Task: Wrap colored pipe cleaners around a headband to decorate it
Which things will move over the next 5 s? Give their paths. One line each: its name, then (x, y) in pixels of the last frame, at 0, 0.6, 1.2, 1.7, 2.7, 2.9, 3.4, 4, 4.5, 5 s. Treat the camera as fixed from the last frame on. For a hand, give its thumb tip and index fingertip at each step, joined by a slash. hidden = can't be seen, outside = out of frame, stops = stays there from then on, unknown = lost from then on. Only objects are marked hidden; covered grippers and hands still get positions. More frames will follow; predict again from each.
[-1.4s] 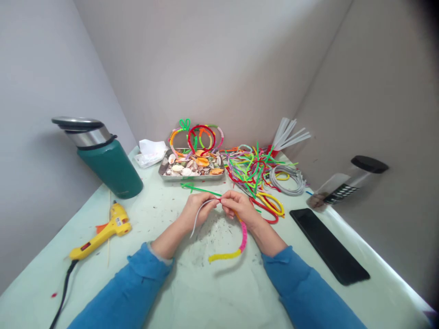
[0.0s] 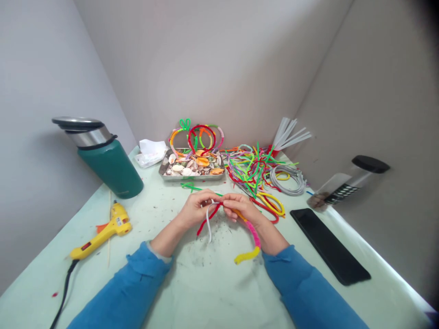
red pipe cleaner: (211, 215) (212, 220) (221, 223) (227, 197) (213, 188) (217, 187) (216, 191) (219, 199) (213, 202) (210, 210)
left hand: (219, 205)/(222, 202) (220, 210)/(225, 207) (222, 214)/(228, 213) (222, 206)/(222, 205) (217, 197)/(212, 199) (217, 199)/(214, 197) (218, 201)/(222, 196) (217, 201)/(220, 199) (215, 198)/(217, 198) (219, 200)/(216, 205)
right hand: (224, 203)/(221, 203) (226, 208)/(222, 208) (227, 213)/(222, 213) (225, 206)/(223, 206) (219, 201)/(220, 203) (222, 199)/(222, 201) (223, 200)/(223, 201) (222, 200)/(223, 201) (228, 190)/(222, 194) (221, 202)/(220, 200)

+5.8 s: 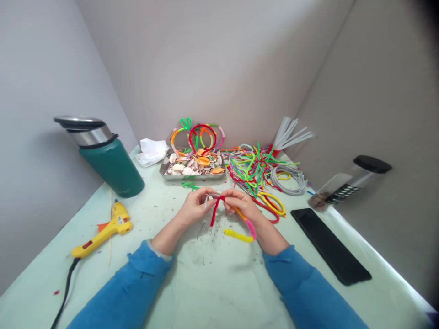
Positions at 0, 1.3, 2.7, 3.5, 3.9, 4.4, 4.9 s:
red pipe cleaner: (217, 206) (225, 193) (219, 197) (211, 209) (212, 206) (219, 211) (224, 205)
left hand: (218, 201)/(219, 198) (219, 202)/(218, 200) (216, 199)/(219, 196) (217, 200)/(215, 206) (213, 201)/(214, 206) (217, 205)/(218, 201) (219, 203)/(217, 201)

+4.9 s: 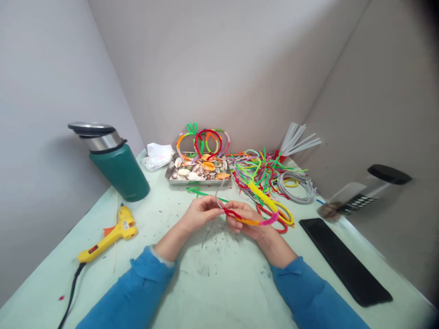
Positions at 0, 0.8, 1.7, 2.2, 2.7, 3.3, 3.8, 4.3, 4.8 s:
red pipe cleaner: (230, 213) (224, 199) (224, 201) (224, 206) (224, 207) (218, 213) (223, 208) (226, 212) (227, 210)
left hand: (225, 211)/(223, 208) (225, 206)/(217, 206) (223, 207)/(223, 204) (222, 207)/(223, 206) (223, 208)/(222, 209) (223, 209)/(218, 217) (222, 207)/(223, 204) stops

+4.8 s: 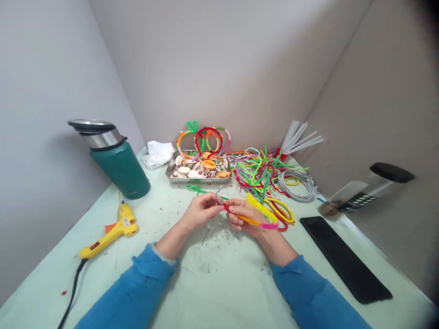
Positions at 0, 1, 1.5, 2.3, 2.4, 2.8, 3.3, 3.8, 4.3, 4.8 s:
headband with yellow, pink and orange wrapping: (247, 219) (240, 224) (244, 221) (244, 224) (243, 224) (241, 227) (247, 218) stops
red pipe cleaner: (227, 207) (221, 199) (224, 199) (225, 204) (224, 205) (223, 205) (225, 203) (226, 209) stops
left hand: (225, 207)/(224, 204) (221, 205)/(219, 202) (222, 204)/(225, 200) (223, 204)/(223, 205) (223, 204)/(221, 208) (222, 204)/(219, 214) (221, 204)/(225, 200) (223, 210)/(225, 207) (223, 209)/(224, 206) (225, 209)/(222, 206)

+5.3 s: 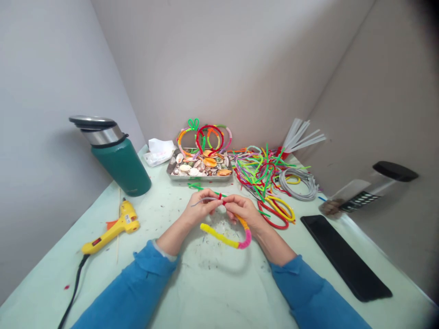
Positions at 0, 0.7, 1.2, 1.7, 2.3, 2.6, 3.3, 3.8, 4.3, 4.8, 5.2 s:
left hand: (224, 201)/(218, 201) (222, 199)/(221, 200) (222, 201)/(217, 201) (223, 202)/(224, 198) (222, 200)/(224, 198) (222, 200)/(222, 200) (224, 203)/(223, 207) (223, 201)/(221, 209) (223, 204)/(219, 210) (224, 203)/(225, 197) (225, 207)/(227, 202)

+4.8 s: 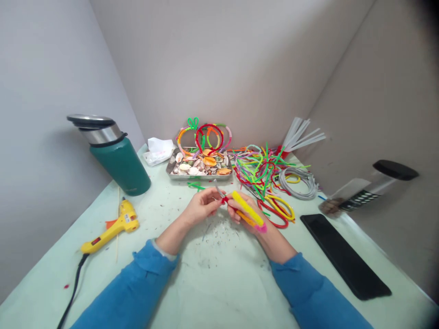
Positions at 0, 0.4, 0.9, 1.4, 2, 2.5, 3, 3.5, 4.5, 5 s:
headband with yellow, pink and orange wrapping: (244, 217) (246, 219) (245, 219) (240, 224) (244, 220) (244, 220) (242, 221) (240, 221) (239, 224) (238, 219)
left hand: (224, 202)/(225, 196) (224, 206)/(227, 201) (224, 202)/(225, 201) (222, 199)/(219, 201) (223, 201)/(221, 199) (224, 201)/(225, 199) (223, 199)/(223, 199) (223, 198)/(223, 202) (223, 198)/(219, 208) (219, 194)/(216, 206)

